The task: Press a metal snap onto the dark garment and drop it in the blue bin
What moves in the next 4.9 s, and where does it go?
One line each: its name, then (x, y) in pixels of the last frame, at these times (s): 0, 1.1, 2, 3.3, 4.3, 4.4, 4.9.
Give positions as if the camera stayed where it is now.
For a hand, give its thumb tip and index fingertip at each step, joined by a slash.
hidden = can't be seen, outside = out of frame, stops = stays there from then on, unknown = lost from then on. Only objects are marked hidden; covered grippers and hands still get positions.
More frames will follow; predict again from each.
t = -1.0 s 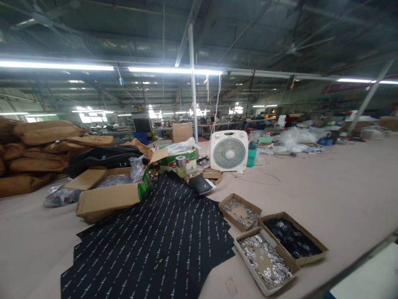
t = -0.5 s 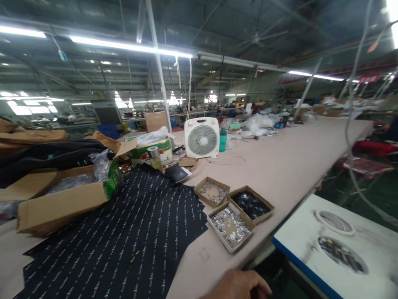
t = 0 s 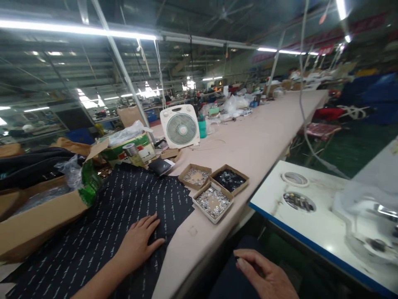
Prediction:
dark printed garment piece: (115, 224) outside hidden outside outside outside outside
left hand: (163, 237)/(162, 222) (257, 286)/(287, 231) (338, 295)/(367, 248) outside outside outside outside

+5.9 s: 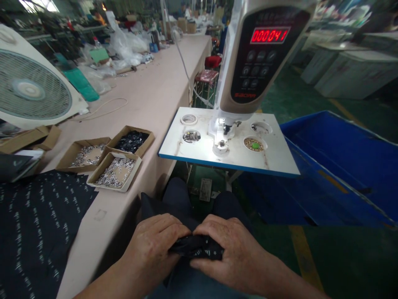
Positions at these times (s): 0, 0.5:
dark printed garment piece: (192, 247) (186, 235)
left hand: (185, 236)/(189, 240) (191, 246)/(179, 246)
right hand: (194, 265)/(195, 245) (196, 239)/(194, 243)

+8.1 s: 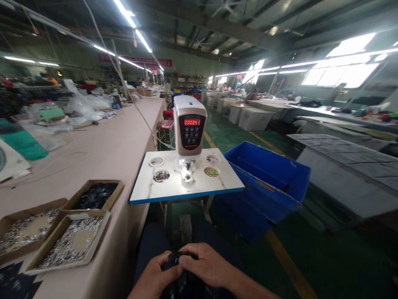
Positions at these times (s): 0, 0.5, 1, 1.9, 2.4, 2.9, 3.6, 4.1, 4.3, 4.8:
dark printed garment piece: (176, 276) (190, 231) (189, 197) (193, 198) (192, 199) (193, 199) stops
left hand: (184, 266)/(184, 268) (191, 207)/(190, 210) (190, 177)/(189, 180) (190, 173)/(189, 175) (191, 173)/(187, 176) (188, 173)/(185, 175) stops
right hand: (180, 262)/(175, 261) (189, 205)/(195, 212) (191, 175)/(193, 179) (191, 171)/(191, 175) stops

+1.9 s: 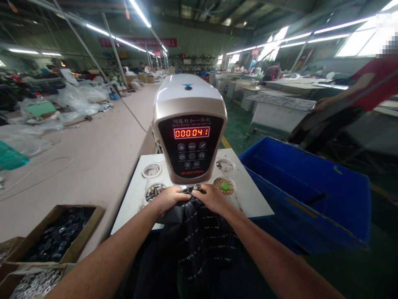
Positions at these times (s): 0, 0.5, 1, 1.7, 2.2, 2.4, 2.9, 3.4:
left hand: (192, 198)/(191, 198) (193, 198)/(189, 200) (189, 197)/(185, 196) stops

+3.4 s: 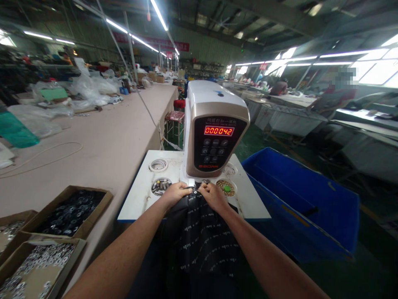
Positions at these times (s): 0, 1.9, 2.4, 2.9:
dark printed garment piece: (200, 233) (314, 212) hidden hidden
right hand: (199, 188)/(200, 192) (351, 204)/(335, 204) unknown

